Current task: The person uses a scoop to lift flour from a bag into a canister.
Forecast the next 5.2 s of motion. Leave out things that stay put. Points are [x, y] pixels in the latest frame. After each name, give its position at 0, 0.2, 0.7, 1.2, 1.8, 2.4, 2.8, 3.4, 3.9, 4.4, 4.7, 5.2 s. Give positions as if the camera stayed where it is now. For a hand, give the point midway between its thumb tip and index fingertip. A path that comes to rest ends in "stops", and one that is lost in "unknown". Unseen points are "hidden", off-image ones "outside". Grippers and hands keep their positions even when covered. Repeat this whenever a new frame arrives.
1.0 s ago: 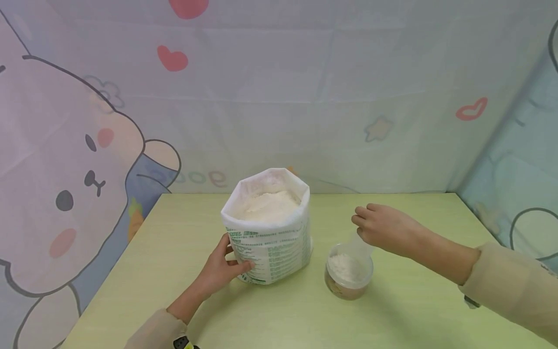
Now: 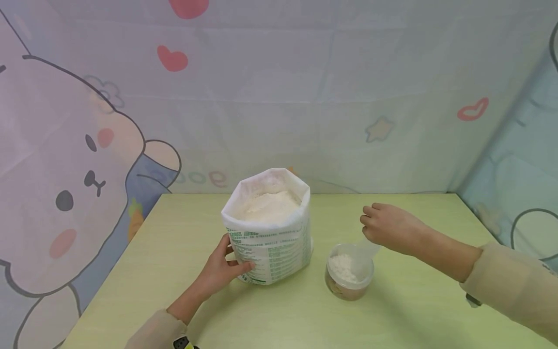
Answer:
translucent plastic scoop: [364, 256] [365, 256] [366, 253] [369, 254] [372, 251] [364, 246] [359, 249] [355, 248] [353, 246] [354, 244] [358, 242] [366, 245]
right hand: [372, 225] [374, 225] [375, 228] [369, 232] [370, 230] [373, 219] [368, 222] [365, 224] [365, 224] [366, 222] [371, 221] [384, 222]

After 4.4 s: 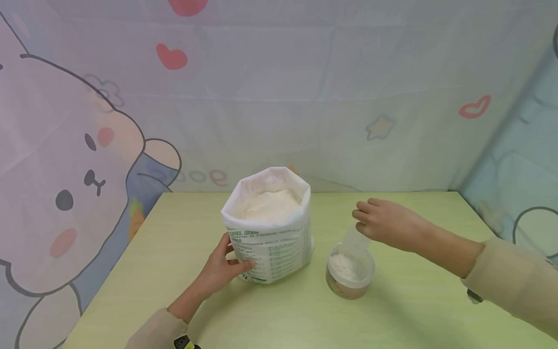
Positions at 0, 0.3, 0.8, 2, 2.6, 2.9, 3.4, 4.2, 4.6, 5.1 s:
translucent plastic scoop: [355, 243] [358, 241] [367, 244] [366, 242] [361, 243] [360, 242] [362, 240] [370, 231] [378, 225] [393, 225]
right hand: [366, 221] [371, 220] [384, 221] [382, 215] [374, 223] [374, 221] [383, 219] [392, 233] [398, 234] [406, 238]

